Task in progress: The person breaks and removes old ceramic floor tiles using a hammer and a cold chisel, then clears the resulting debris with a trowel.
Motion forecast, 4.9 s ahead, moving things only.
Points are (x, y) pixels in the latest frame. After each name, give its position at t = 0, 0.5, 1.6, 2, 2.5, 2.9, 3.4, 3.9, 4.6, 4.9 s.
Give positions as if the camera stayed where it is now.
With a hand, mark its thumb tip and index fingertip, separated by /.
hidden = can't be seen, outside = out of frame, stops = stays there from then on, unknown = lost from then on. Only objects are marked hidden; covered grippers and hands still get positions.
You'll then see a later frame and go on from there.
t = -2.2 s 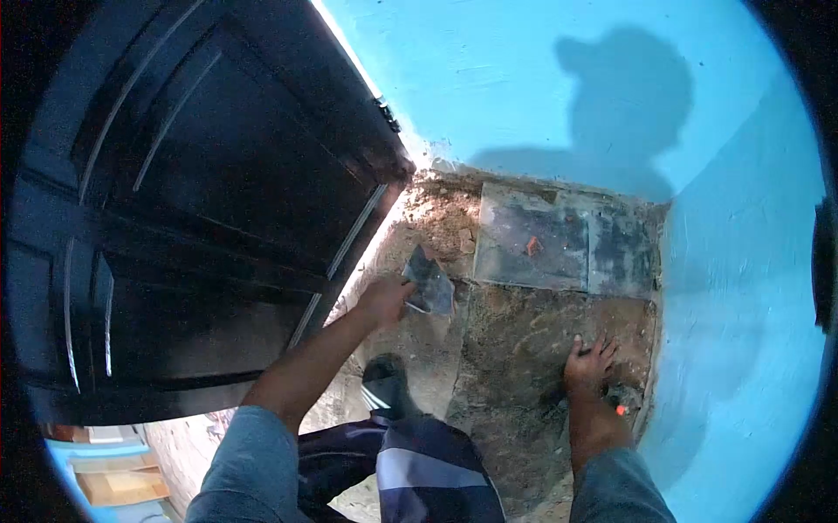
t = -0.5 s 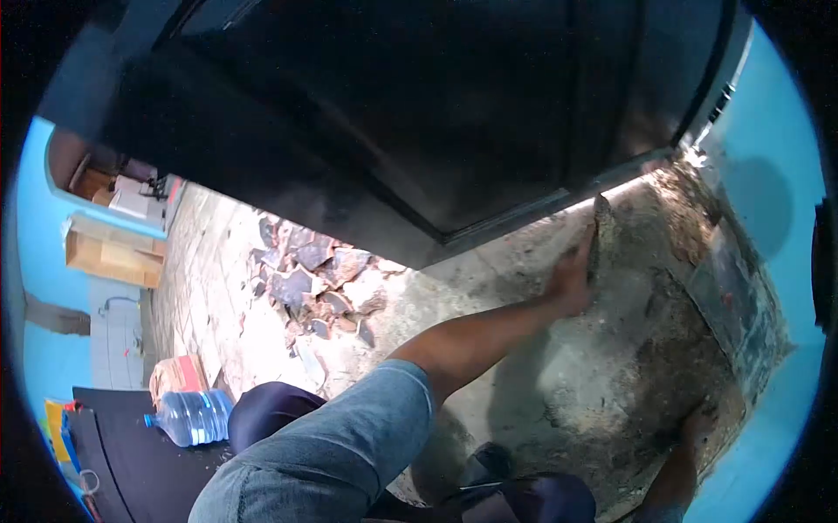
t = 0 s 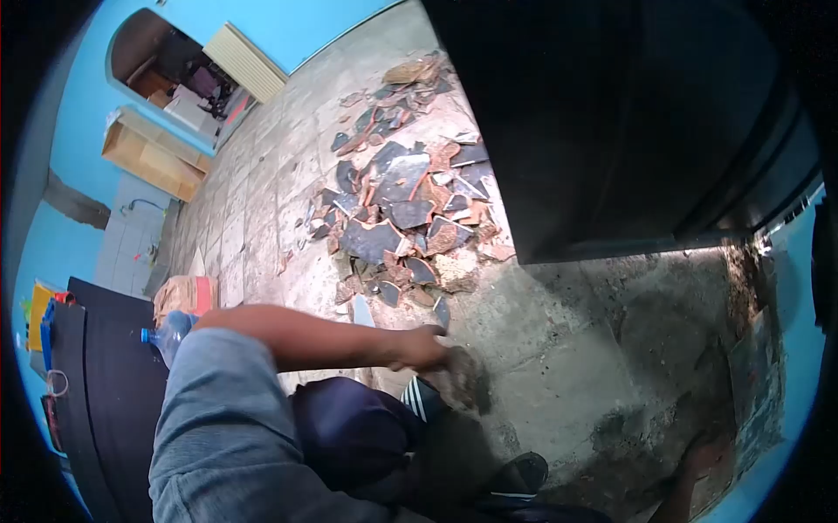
large broken dark tile piece: (462, 379) (375, 186) hidden hidden hidden hidden hidden hidden hidden hidden
steel trowel with pale handle: (363, 315) (363, 330) (593, 374) (690, 437) (707, 435) (750, 435) (758, 393) (760, 361) (728, 367) (720, 393)
left hand: (453, 362)/(450, 333) (362, 311)/(354, 304) (554, 393)/(578, 369) (623, 449)/(650, 420) (481, 370)/(488, 349) (453, 343)/(461, 325) (428, 327)/(432, 310) (460, 340)/(464, 325) (462, 352)/(469, 338) (453, 345)/(459, 331)
right hand: (711, 433)/(724, 432) (706, 387)/(721, 360) (513, 418)/(532, 398) (636, 456)/(658, 450) (677, 456)/(687, 450) (736, 437)/(737, 444) (734, 410)/(742, 409) (738, 388)/(744, 382) (705, 415)/(713, 401) (690, 426)/(705, 415)

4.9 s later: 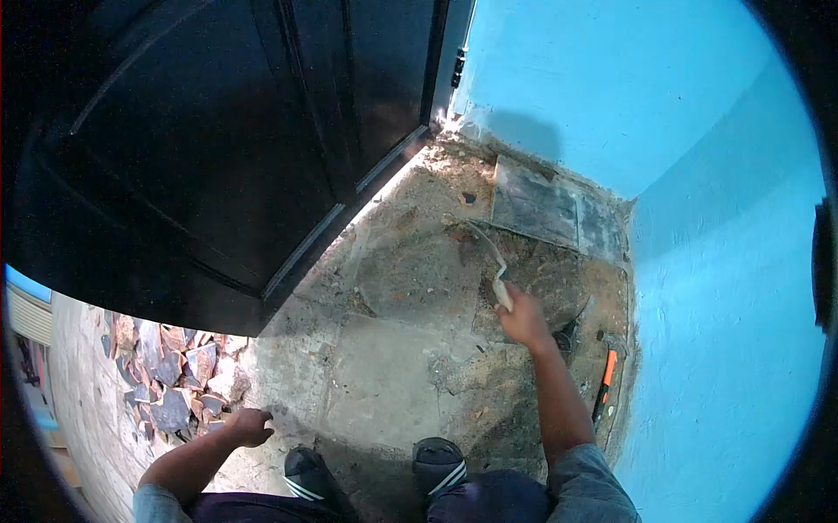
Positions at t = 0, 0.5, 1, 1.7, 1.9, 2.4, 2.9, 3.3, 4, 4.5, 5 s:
steel trowel with pale handle: (495, 260) (497, 211) (471, 262) (405, 254) (350, 356) (414, 320) (324, 386) (301, 394) (210, 404) (124, 373) (290, 442)
left hand: (272, 434)/(269, 420) (274, 431)/(271, 417) (278, 437)/(275, 423) (277, 436)/(276, 423) (280, 438)/(277, 428) (289, 441)/(276, 433) (347, 433)/(350, 438) (286, 436)/(281, 428) (200, 425)/(205, 438) (141, 408)/(160, 416) (255, 465)/(252, 477)
right hand: (502, 303)/(510, 281) (499, 243)/(504, 228) (482, 311)/(487, 287) (419, 299)/(423, 285) (385, 380)/(376, 356) (416, 369)/(422, 343) (345, 459)/(340, 416) (387, 452)/(381, 431) (378, 467)/(369, 449) (398, 448)/(390, 431) (394, 454)/(388, 436)

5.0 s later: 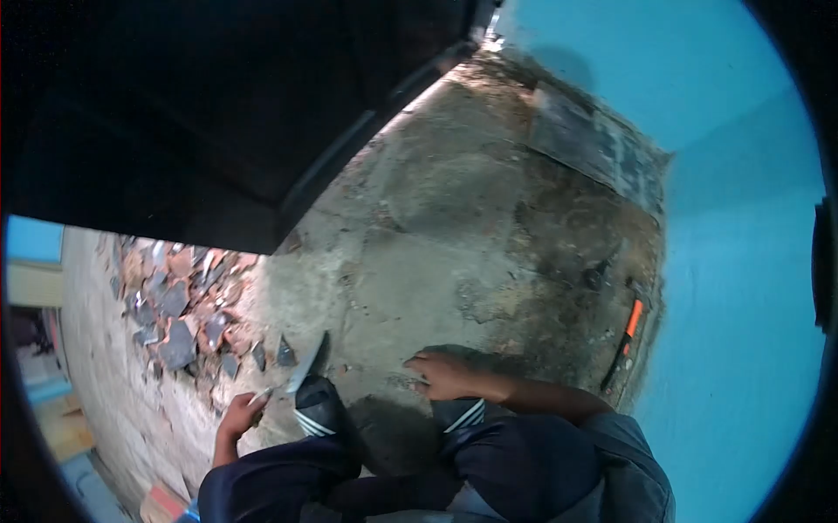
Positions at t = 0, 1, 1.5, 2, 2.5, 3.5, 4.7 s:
steel trowel with pale handle: (302, 371) (157, 360) (177, 347) (171, 335) (163, 345) (401, 329) (413, 277)
cold chisel with black hand guard: (598, 273) (598, 273) (598, 273) (598, 273) (598, 273) (598, 273) (575, 321)
left hand: (264, 398)/(260, 411) (157, 374)/(175, 383) (180, 373)/(191, 375) (183, 375)/(199, 383) (178, 385)/(195, 391) (338, 360)/(326, 344) (361, 321)/(349, 302)
right hand: (414, 386)/(408, 365) (545, 175)/(557, 167) (550, 181)/(558, 177) (546, 180)/(555, 172) (482, 225)/(493, 215) (431, 370)/(432, 351) (546, 348)/(554, 345)

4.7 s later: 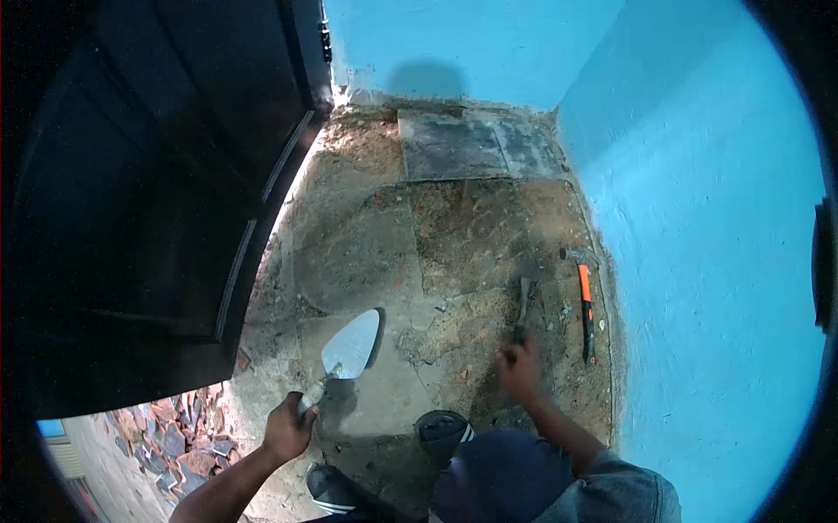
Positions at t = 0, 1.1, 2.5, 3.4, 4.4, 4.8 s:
steel trowel with pale handle: (344, 354) (456, 422) (443, 154) (328, 435) (455, 417) (455, 417)
cold chisel with black hand guard: (522, 318) (614, 514) (609, 285) (529, 437) (607, 311) (641, 279)
left hand: (317, 410)/(302, 397) (447, 484)/(432, 478) (476, 151)/(467, 165) (354, 473)/(351, 476) (521, 482)/(508, 481) (534, 365)/(506, 358)
right hand: (501, 358)/(509, 352) outside/(603, 514) (632, 332)/(612, 315) (552, 483)/(543, 464) (615, 367)/(600, 350) (630, 304)/(621, 303)

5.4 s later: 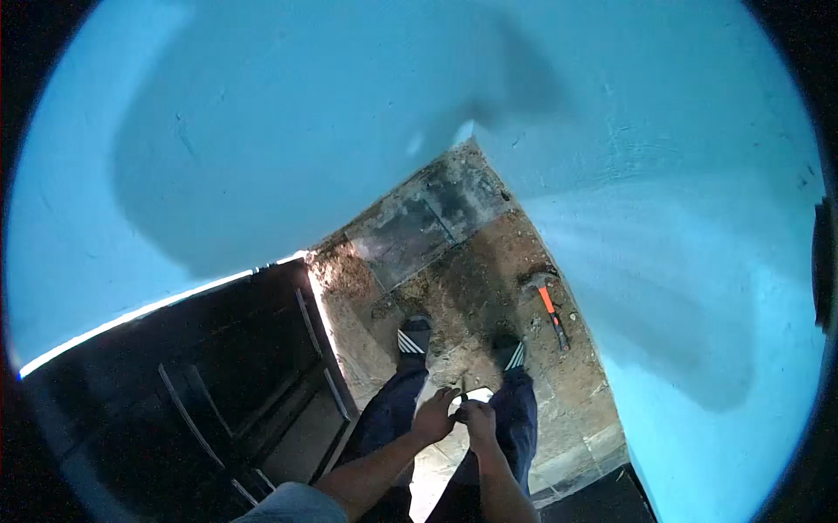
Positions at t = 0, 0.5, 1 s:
cold chisel with black hand guard: (462, 403) (434, 381) (482, 282)
left hand: (455, 416)/(457, 390) (443, 412)/(456, 398) (490, 308)/(495, 304)
right hand: (464, 405)/(463, 404) (465, 408)/(459, 403) (527, 347)/(532, 343)

